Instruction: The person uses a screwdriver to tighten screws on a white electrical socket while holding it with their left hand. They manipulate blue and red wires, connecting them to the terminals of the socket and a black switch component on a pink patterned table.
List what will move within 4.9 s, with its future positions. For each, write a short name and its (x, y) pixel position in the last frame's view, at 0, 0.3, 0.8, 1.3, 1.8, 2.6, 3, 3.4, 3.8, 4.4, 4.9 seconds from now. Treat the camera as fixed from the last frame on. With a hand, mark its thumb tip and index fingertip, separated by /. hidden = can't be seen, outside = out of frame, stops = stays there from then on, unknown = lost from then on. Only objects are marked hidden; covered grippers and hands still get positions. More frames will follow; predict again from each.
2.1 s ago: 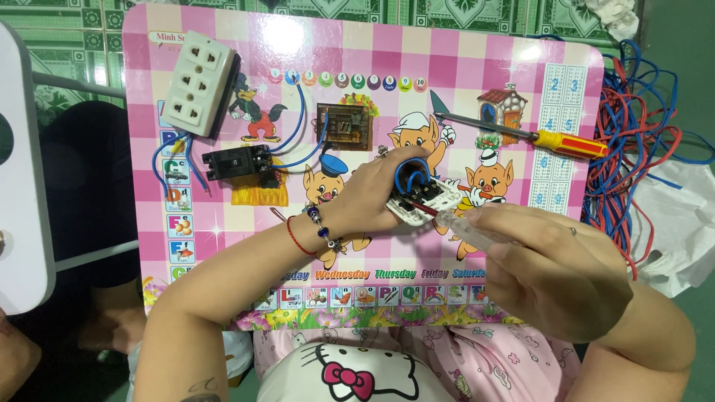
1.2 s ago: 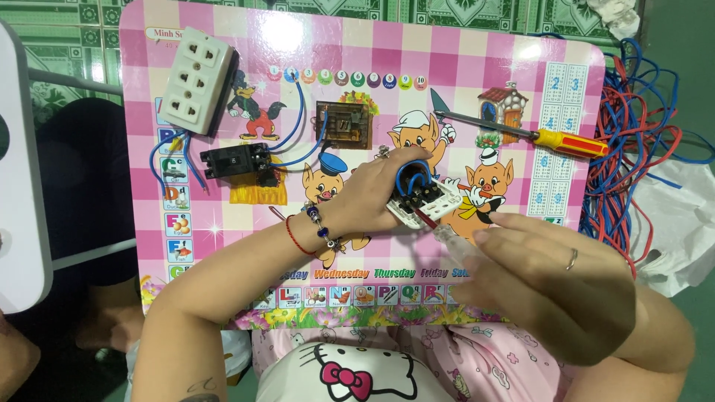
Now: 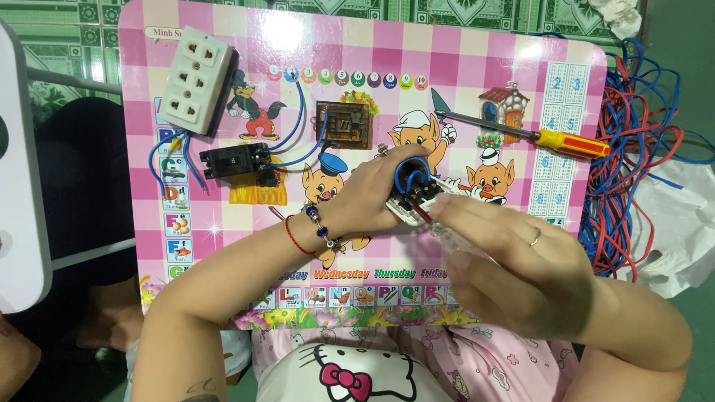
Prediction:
white electrical socket with blue wire loops: (420, 197) (423, 199) (422, 196) (423, 195) (422, 195) (424, 198) (424, 198) (425, 199) (431, 217) (416, 201) (416, 201)
clear-handled screwdriver with red shaft: (447, 237) (451, 239) (446, 248) (448, 249) (455, 259) (471, 248) (462, 243) (443, 246) (456, 246) (522, 190) (486, 168)
black switch with blue wires: (236, 160) (236, 160) (236, 160) (236, 160) (236, 160) (236, 160) (236, 160) (236, 160) (236, 160) (236, 160) (244, 176)
left hand: (424, 210)/(424, 153) (426, 216)/(426, 155) (424, 214)/(425, 151) (417, 211)/(423, 152) (425, 214)/(424, 151) (424, 211)/(422, 155) (424, 212)/(424, 155) (425, 213)/(425, 155) (425, 205)/(443, 183) (431, 188)/(425, 151) (298, 184)/(296, 175)
right hand: (455, 271)/(457, 256) (434, 269)/(455, 239) (431, 272)/(449, 256) (447, 265)/(451, 268) (428, 272)/(455, 247) (465, 276)/(473, 256) (436, 263)/(447, 229) (448, 286)/(436, 249) (422, 269)/(447, 248) (525, 203)/(547, 202) (487, 211)/(501, 201)

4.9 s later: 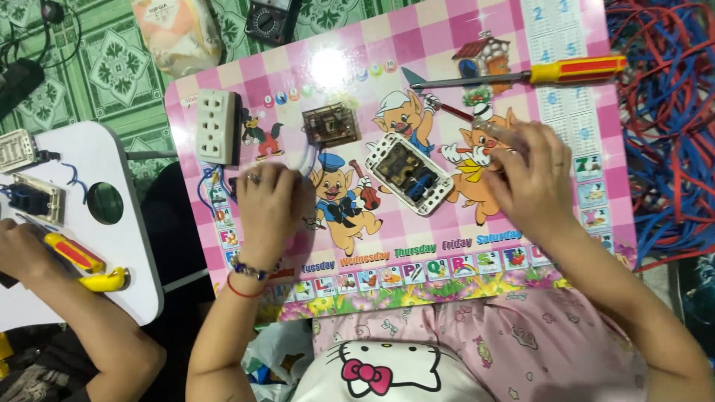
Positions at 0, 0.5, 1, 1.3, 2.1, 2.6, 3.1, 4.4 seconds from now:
white electrical socket with blue wire loops: (409, 174) (403, 187) (396, 196) (394, 193) (387, 184) (391, 183) (392, 186) (397, 200)
black switch with blue wires: (259, 188) (312, 197) (307, 185) (306, 182) (299, 169) (300, 167) (301, 167) (311, 170)
left hand: (301, 184)/(297, 177) (357, 218)/(354, 211) (378, 199)/(380, 191) (372, 193)/(376, 178) (364, 194)/(371, 188) (366, 195)/(373, 191) (365, 199)/(375, 192) (373, 205)/(381, 210)
right hand: (483, 166)/(497, 152) (409, 235)/(418, 185) (416, 238)/(415, 219) (421, 229)/(416, 224) (420, 223)/(405, 223) (420, 223)/(409, 225) (423, 229)/(411, 231) (429, 242)/(412, 253)

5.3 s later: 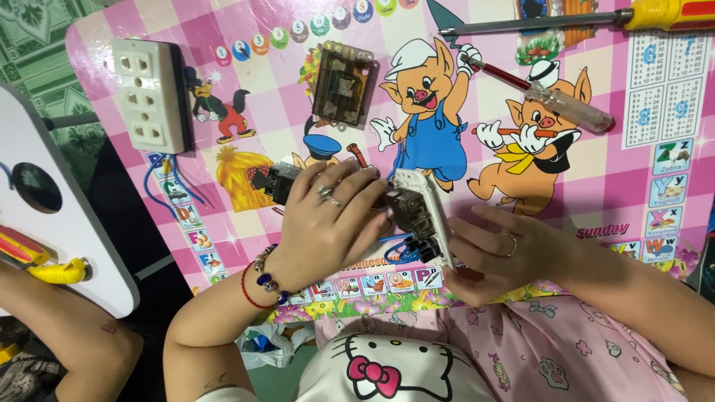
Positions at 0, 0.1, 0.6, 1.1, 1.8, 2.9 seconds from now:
black switch with blue wires: (290, 184) (289, 183) (274, 196) (280, 194) stops
left hand: (388, 212)/(386, 184) (387, 211)/(390, 186) (372, 222)/(379, 202) (369, 229)/(380, 214) (379, 229)/(384, 219) (372, 226)/(380, 210)
right hand: (450, 272)/(446, 279) (448, 270)/(444, 278) (457, 247)/(448, 265) (450, 252)/(460, 234) (452, 245)/(438, 263) (446, 265)/(467, 250)

